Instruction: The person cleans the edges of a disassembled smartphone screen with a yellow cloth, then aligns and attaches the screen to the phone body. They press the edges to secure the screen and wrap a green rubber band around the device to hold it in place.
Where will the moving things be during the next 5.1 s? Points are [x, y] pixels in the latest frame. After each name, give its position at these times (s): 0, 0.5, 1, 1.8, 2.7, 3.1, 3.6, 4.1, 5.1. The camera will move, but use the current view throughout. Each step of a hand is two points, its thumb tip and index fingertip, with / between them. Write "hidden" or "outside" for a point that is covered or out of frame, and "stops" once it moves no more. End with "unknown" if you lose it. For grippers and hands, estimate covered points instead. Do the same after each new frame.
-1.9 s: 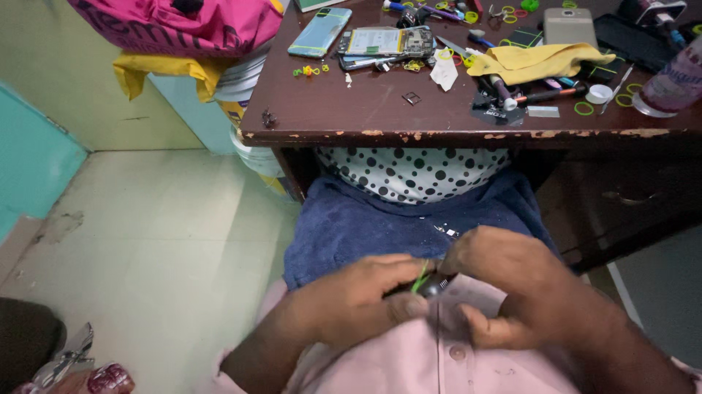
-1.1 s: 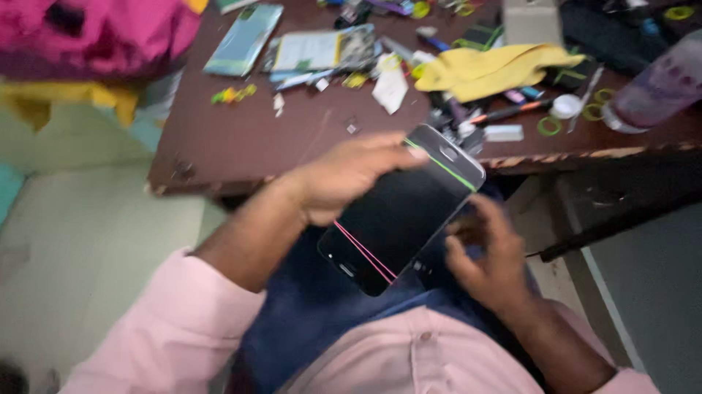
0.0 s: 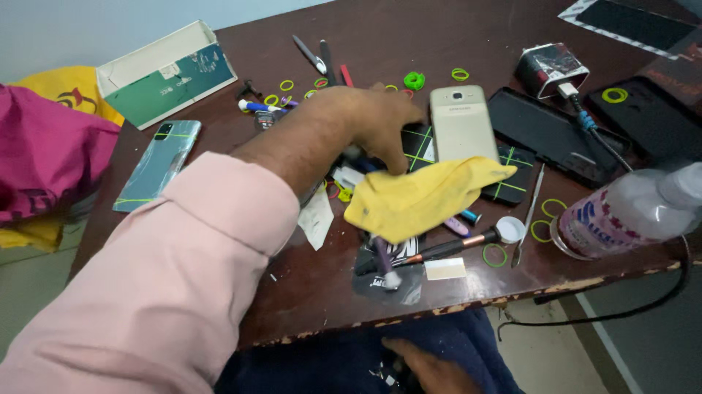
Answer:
dark Oppo phone with white sticker: [466, 162] [465, 169] [369, 143] outside outside outside outside outside outside
left hand: [396, 174]/[411, 132] [396, 192]/[417, 132] [326, 156]/[307, 121] outside outside outside outside outside outside
right hand: [411, 378]/[388, 342] [409, 382]/[388, 350] outside/[394, 367] outside outside outside outside outside outside

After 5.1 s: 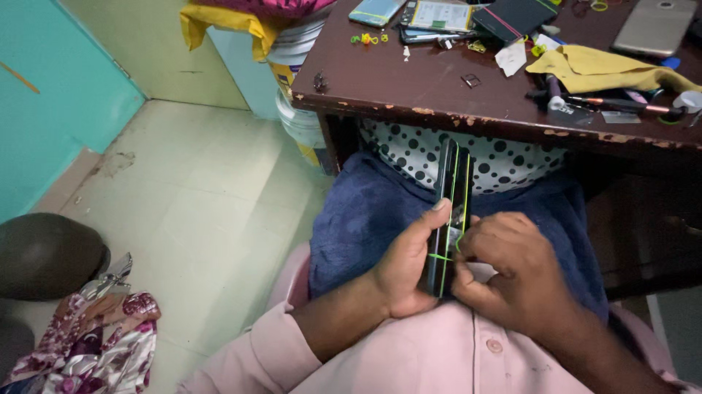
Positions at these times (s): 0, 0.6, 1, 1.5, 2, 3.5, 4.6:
dark Oppo phone with white sticker: [451, 217] [451, 212] [408, 204] [387, 193] [432, 221] [401, 214] [460, 216]
bunch of green rubber bands: [460, 245] [459, 261] [465, 244] [473, 224] [468, 228] [459, 241] hidden
left hand: [441, 204]/[472, 225] [455, 210]/[464, 195] [390, 185]/[414, 191] [379, 189]/[405, 179] [465, 260]/[431, 173] [409, 229]/[403, 159] [476, 268]/[434, 167]
right hand: [461, 269]/[467, 257] [467, 283]/[487, 272] [439, 289]/[473, 288] [460, 253]/[463, 240] [457, 259]/[461, 238] [458, 256]/[463, 268] [477, 259]/[462, 236]

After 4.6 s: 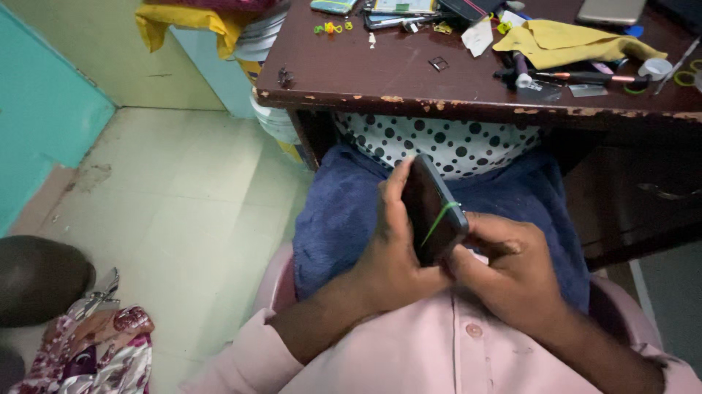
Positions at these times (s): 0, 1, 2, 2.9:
dark Oppo phone with white sticker: [434, 210] [400, 216] [321, 177] [369, 229]
bunch of green rubber bands: hidden [461, 222] hidden [509, 27]
left hand: [454, 260]/[403, 163] [375, 252]/[433, 188] [313, 199]/[345, 141] [355, 256]/[367, 250]
right hand: [454, 252]/[438, 230] [484, 210]/[489, 225] [507, 28]/[519, 32] [463, 215]/[456, 209]

